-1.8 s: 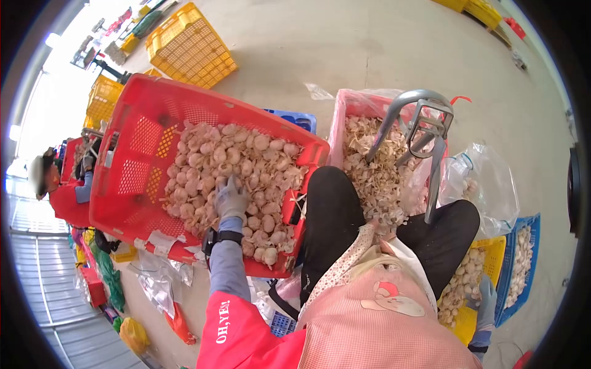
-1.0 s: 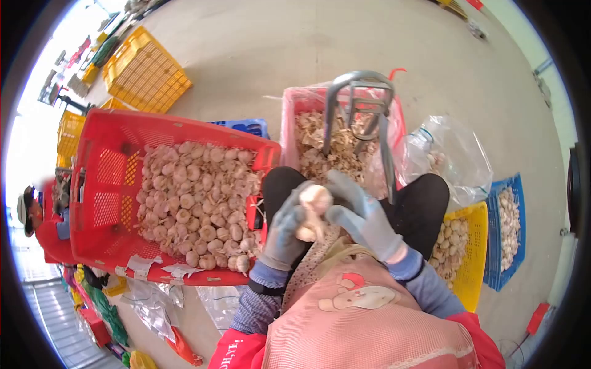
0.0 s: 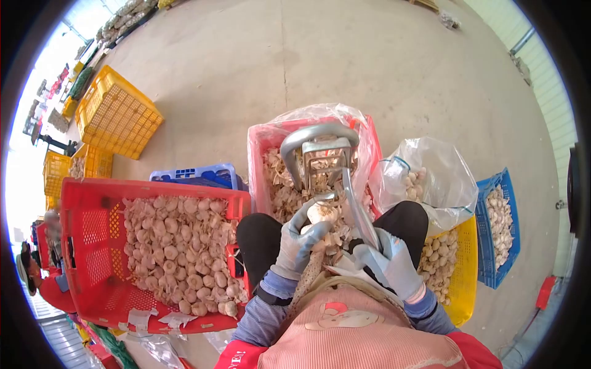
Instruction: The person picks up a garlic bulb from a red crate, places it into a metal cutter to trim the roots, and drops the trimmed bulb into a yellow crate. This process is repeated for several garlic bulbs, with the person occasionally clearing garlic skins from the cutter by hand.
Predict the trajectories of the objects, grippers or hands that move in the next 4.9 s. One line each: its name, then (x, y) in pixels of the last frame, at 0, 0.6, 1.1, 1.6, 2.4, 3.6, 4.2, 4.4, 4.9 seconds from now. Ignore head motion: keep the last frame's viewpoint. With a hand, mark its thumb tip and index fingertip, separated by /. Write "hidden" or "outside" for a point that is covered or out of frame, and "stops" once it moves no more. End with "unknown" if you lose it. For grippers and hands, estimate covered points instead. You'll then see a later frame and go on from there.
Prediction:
garlic bulb: (321, 214) (324, 210) (336, 248) (346, 269) (329, 280) (324, 282) (302, 252) (303, 250) (342, 269)
garlic bulb: (327, 242) (332, 236) hidden hidden hidden hidden (305, 279) (305, 280) (307, 292)
left hand: (328, 226)/(323, 202) (332, 217)/(327, 203) (342, 261)/(335, 231) (351, 282)/(353, 256) (334, 296)/(324, 269) (320, 283)/(332, 268) (291, 263)/(300, 236) (287, 263)/(305, 234) (328, 272)/(329, 261)
right hand: (358, 249)/(357, 240) (354, 246)/(359, 233) (352, 255)/(345, 238) (350, 259)/(343, 246) (334, 272)/(338, 270) (326, 299)/(322, 271) (368, 242)/(377, 222) (339, 302)/(333, 275) (339, 285)/(339, 257)

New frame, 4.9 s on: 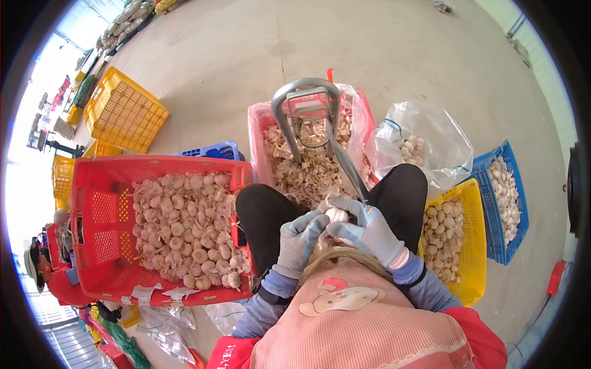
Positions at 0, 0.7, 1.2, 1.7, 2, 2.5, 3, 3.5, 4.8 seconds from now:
garlic bulb: (336, 217) (354, 211) (429, 160) hidden hidden hidden hidden hidden hidden
garlic bulb: (301, 239) (303, 255) (304, 224) (332, 214) (329, 214) (314, 217) (311, 213) (313, 170) (437, 214)
left hand: (323, 222)/(324, 214) (304, 236)/(311, 226) (296, 196)/(308, 197) (291, 198)/(310, 186) (331, 230)/(323, 200) (318, 222)/(306, 198) (310, 225)/(304, 196) (318, 180)/(308, 159) (187, 212)/(187, 207)
right hand: (332, 228)/(332, 204) (353, 223)/(351, 200) (423, 168)/(435, 144) (322, 222)/(324, 201) (337, 197)/(323, 201) (328, 222)/(327, 213) (340, 214)/(339, 197) (342, 193)/(349, 187) (451, 213)/(456, 196)

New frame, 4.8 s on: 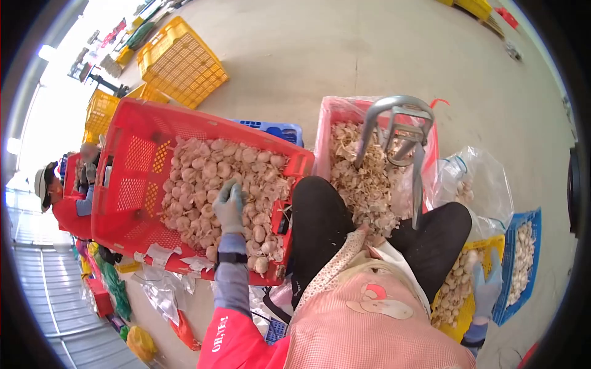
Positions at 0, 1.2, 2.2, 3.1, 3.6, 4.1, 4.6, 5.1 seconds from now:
garlic bulb: hidden hidden (393, 178) (410, 209) (388, 220) (386, 211) (408, 234) (491, 204)
garlic bulb: hidden hidden hidden (382, 238) (376, 243) (369, 248) (378, 252) (351, 223)
left hand: (235, 184)/(235, 179) (215, 161)/(209, 159) (396, 189)/(389, 167) (387, 200)/(389, 216) (390, 232)/(385, 208) (378, 220)/(387, 206) (390, 225)/(394, 229) (345, 197)/(359, 200)
right hand: (483, 264)/(492, 250) (427, 230)/(432, 213) (414, 226)/(415, 218) (401, 222)/(413, 195) (396, 227)/(389, 218) (411, 232)/(409, 212) (412, 236)/(410, 240) (481, 217)/(472, 226)

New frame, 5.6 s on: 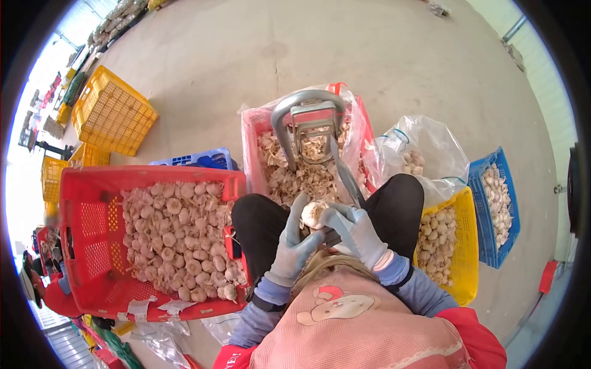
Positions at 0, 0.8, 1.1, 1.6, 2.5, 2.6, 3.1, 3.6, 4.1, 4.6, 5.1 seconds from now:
metal cutter lever: (348, 182) (349, 177) (347, 178) (347, 173) (343, 171) (350, 186) (346, 174) (340, 171) (345, 171) (354, 162) (355, 161)
garlic bulb: (315, 214) (320, 180) (317, 179) (317, 204) (308, 212) (311, 204) (305, 172) (303, 169) (454, 271) hidden hidden
garlic bulb: hidden hidden hidden hidden hidden hidden hidden hidden hidden (173, 205) (170, 220)
left hand: (318, 233)/(307, 200) (323, 188)/(320, 174) (317, 184)/(321, 174) (318, 212)/(319, 191) (316, 221)/(306, 189) (321, 213)/(304, 177) (311, 178)/(302, 159) (304, 176)/(300, 158) (414, 279)/(425, 242) (180, 207)/(163, 209) (164, 229)/(170, 214)
right hand: (325, 216)/(320, 215) (354, 207)/(347, 206) (349, 208)/(348, 204) (345, 225)/(354, 186) (347, 181)/(353, 160) (348, 186)/(343, 178) (350, 189)/(346, 184) (340, 187)/(339, 187) (338, 192)/(338, 186) (341, 186)/(338, 179) (343, 185)/(339, 180)

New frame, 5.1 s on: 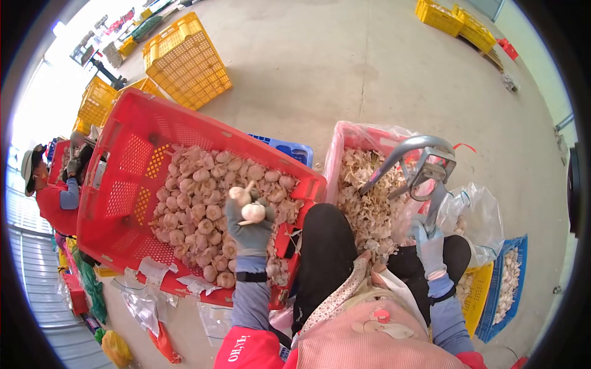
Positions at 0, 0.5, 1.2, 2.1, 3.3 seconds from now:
metal cutter lever: (434, 208) (439, 221) (435, 220) (434, 227) (423, 213)
garlic bulb: (240, 196) (376, 219) (395, 218) (406, 250) (415, 210)
garlic bulb: (253, 213) (377, 246) (389, 248) hidden (409, 235)
left hand: (229, 203)/(242, 190) (365, 221)/(385, 207) (398, 224)/(396, 207) (408, 265)/(407, 240) (413, 212)/(417, 213)
right hand: (416, 225)/(414, 219) (439, 249)/(428, 244) (434, 241)/(446, 225) (419, 252)/(415, 243) (423, 229)/(432, 217)

